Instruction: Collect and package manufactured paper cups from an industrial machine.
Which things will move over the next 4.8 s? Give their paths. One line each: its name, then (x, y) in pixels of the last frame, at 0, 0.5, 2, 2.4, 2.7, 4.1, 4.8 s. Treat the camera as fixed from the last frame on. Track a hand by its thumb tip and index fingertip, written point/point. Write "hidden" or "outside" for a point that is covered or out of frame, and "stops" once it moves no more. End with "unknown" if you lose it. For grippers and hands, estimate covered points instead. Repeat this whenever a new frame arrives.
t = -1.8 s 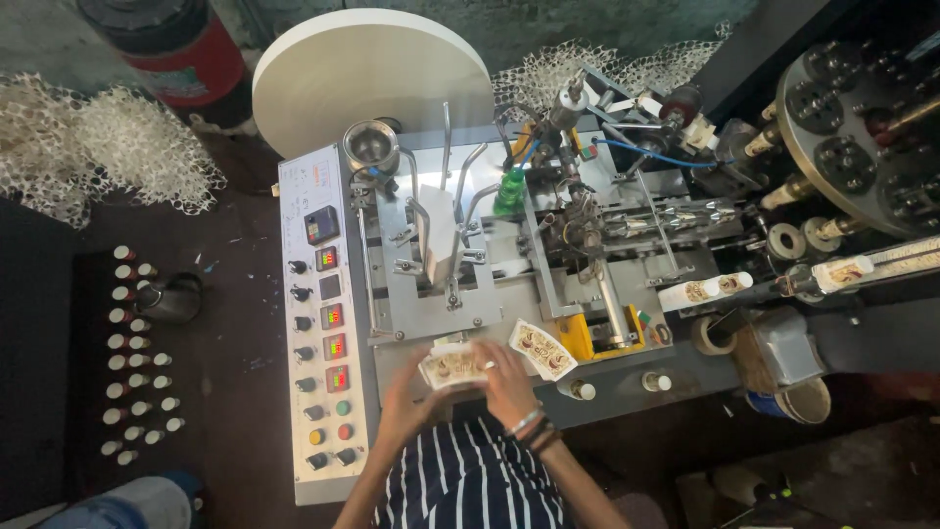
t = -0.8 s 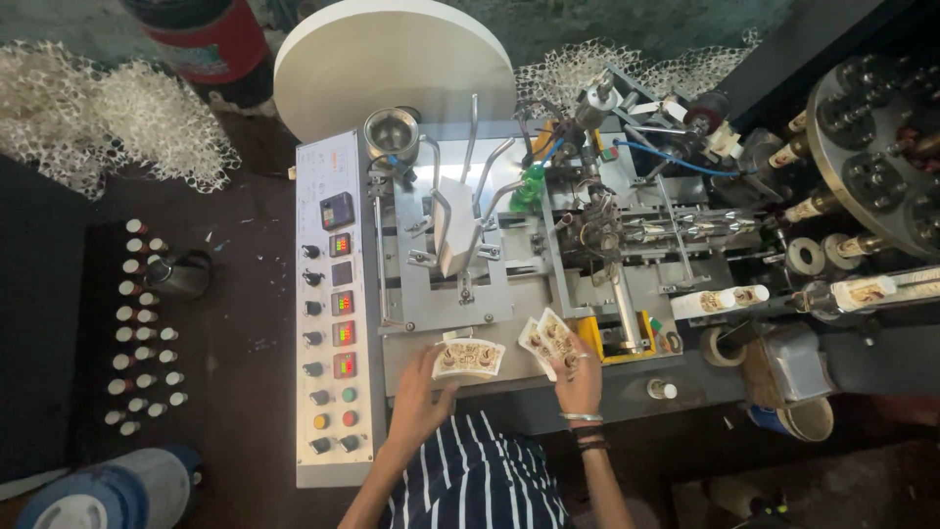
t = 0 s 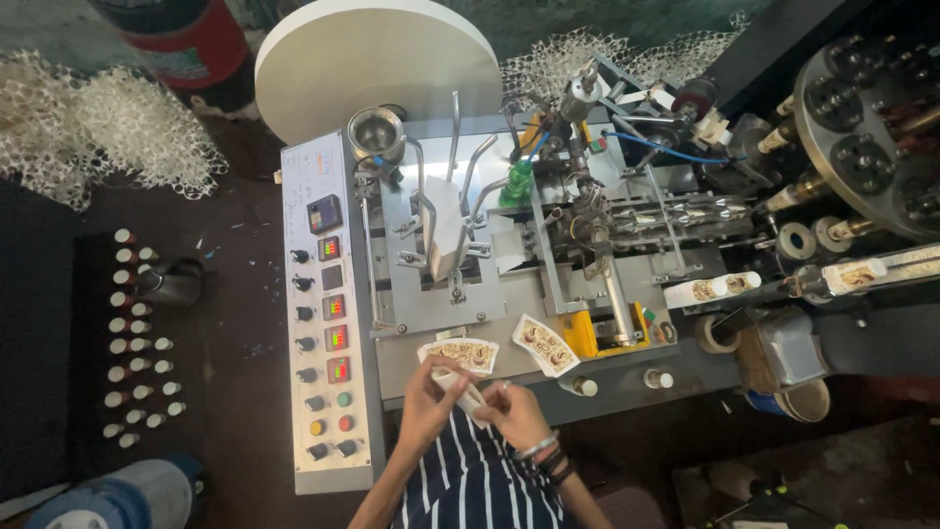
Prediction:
left hand: (467, 380)/(459, 368) (434, 384)/(414, 347) (438, 386)/(422, 344) (434, 385)/(421, 345) (447, 388)/(434, 349) (441, 386)/(424, 346) (440, 383)/(425, 341)
right hand: (478, 412)/(479, 399) (512, 366)/(530, 338) (469, 377)/(477, 334) (531, 370)/(545, 345) (534, 376)/(549, 350) (481, 378)/(504, 339) (553, 367)/(556, 360)

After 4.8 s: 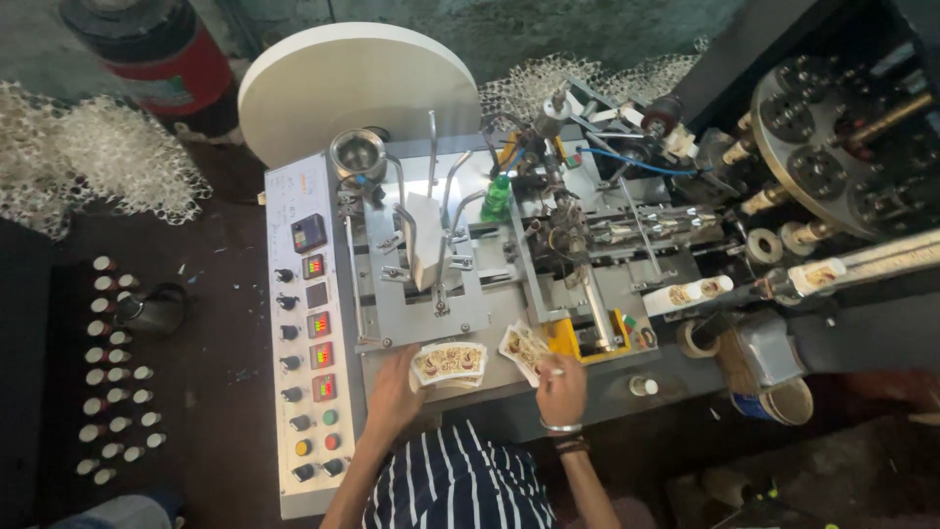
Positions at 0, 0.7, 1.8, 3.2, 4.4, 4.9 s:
left hand: (430, 388)/(414, 346) (427, 389)/(414, 349) (468, 397)/(461, 385) (428, 390)/(406, 351) (464, 398)/(454, 368) (424, 395)/(399, 352)
right hand: (543, 369)/(546, 361) (527, 373)/(540, 348) (471, 431)/(472, 393) (516, 373)/(529, 351) (466, 436)/(468, 406) (466, 386)/(471, 339)

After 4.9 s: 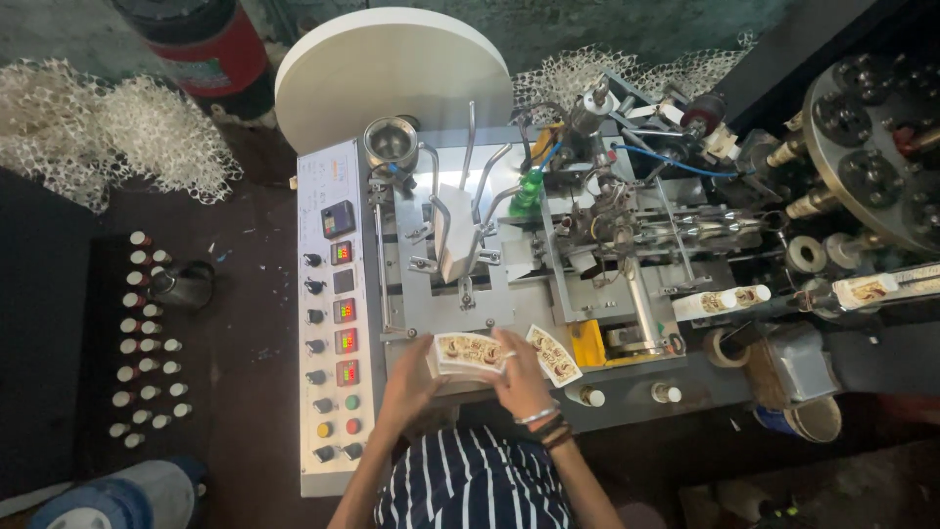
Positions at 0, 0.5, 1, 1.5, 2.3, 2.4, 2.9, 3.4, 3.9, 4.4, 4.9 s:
stack of printed paper cup blanks: (470, 356) (478, 355) (477, 353) (477, 353) (472, 364) (472, 364) (448, 367) (469, 366) (465, 360) (468, 355) (480, 358)
smaller stack of printed paper cup blanks: (554, 356) (548, 365) (501, 389) (485, 395) (475, 348) (475, 348) (476, 354) (546, 358) (560, 353) stops
left hand: (447, 381)/(425, 337) (455, 379)/(437, 334) (507, 405)/(498, 345) (493, 394)/(481, 367) (463, 361)/(451, 333) (463, 358)/(452, 328) (417, 363)/(410, 344) (443, 386)/(432, 343) (453, 382)/(439, 340) (466, 382)/(453, 333) (470, 375)/(463, 360)
right hand: (489, 375)/(498, 330) (547, 388)/(567, 363) (504, 427)/(506, 387) (491, 435)/(494, 400) (484, 375)/(501, 330) (475, 381)/(494, 326) (477, 379)/(494, 335) (544, 375)/(570, 350) (477, 381)/(486, 338) (488, 387)/(491, 357) (484, 408)/(485, 385)

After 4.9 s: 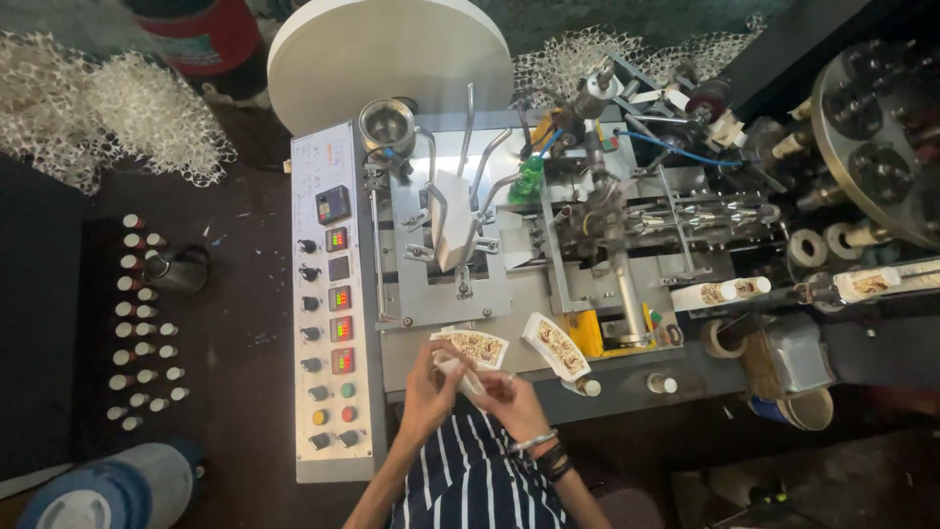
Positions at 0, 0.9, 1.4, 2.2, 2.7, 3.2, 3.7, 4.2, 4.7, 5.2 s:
stack of printed paper cup blanks: (472, 348) (470, 358) (481, 356) (504, 357) (507, 387) (521, 379) (492, 359) (434, 410) (473, 357) (494, 366)
left hand: (462, 365)/(455, 350) (449, 386)/(449, 340) (465, 373)/(468, 329) (501, 377)/(489, 328) (483, 409)/(499, 366) (531, 380)/(535, 337) (520, 371)/(507, 331) (446, 348)/(466, 337) (455, 381)/(462, 335) (488, 388)/(478, 341)
right hand: (477, 398)/(477, 375) (480, 388)/(476, 333) (486, 381)/(500, 333) (508, 385)/(549, 327) (509, 416)/(531, 358) (515, 411)/(518, 396) (482, 392)/(488, 379) (453, 447)/(468, 397) (488, 385)/(497, 344) (521, 378)/(546, 337)

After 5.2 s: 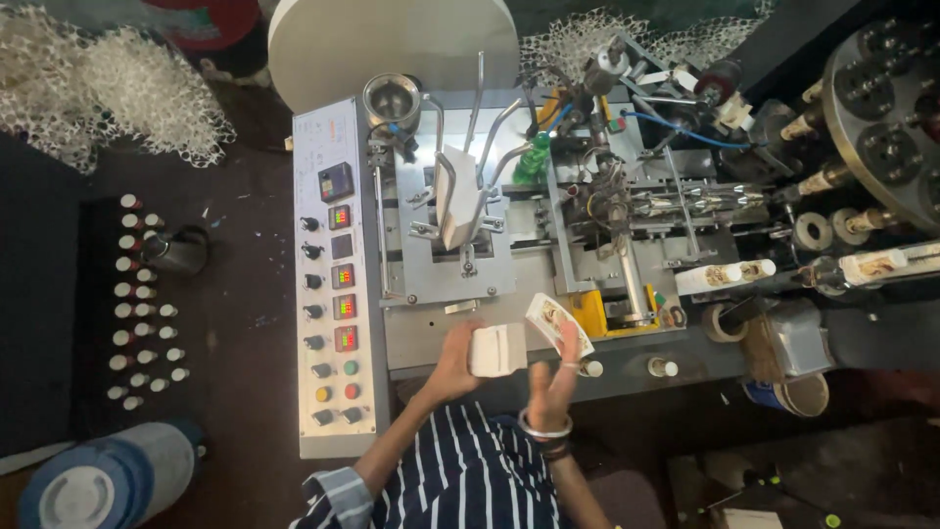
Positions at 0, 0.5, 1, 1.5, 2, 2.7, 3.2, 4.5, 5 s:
stack of printed paper cup blanks: (498, 350) (490, 350) (505, 367) (517, 129) (464, 191) stops
smaller stack of printed paper cup blanks: (558, 325) (558, 325) (558, 325) (558, 325) (558, 325) (545, 350) (521, 374) (524, 378) (523, 365)
left hand: (492, 372)/(482, 325) (494, 369)/(481, 330) (474, 361)/(506, 341) (463, 367)/(451, 346) (434, 332)/(425, 313) (540, 356)/(541, 324) (516, 381)/(516, 353) (519, 375)/(530, 338) (528, 373)/(527, 332)
right hand: (526, 361)/(551, 321) (485, 385)/(523, 324) (542, 370)/(519, 358) (556, 168)/(534, 152) (559, 257)/(556, 245) (539, 367)/(556, 341) (520, 387)/(531, 352) (520, 409)/(540, 392) (504, 386)/(506, 388)

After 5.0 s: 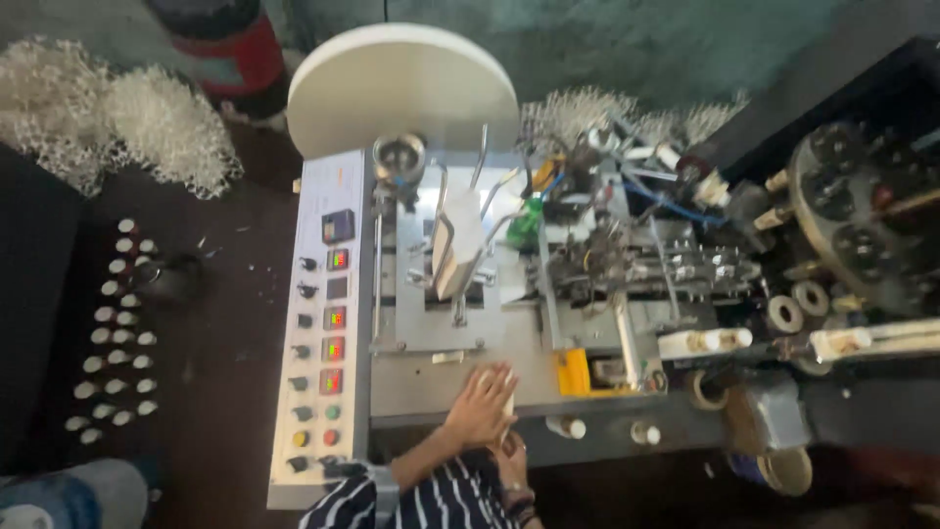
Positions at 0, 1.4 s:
smaller stack of printed paper cup blanks: (508, 403) (469, 389)
left hand: (513, 411)/(514, 369) (479, 398)/(483, 372)
right hand: (488, 424)/(490, 427) (500, 411)/(521, 373)

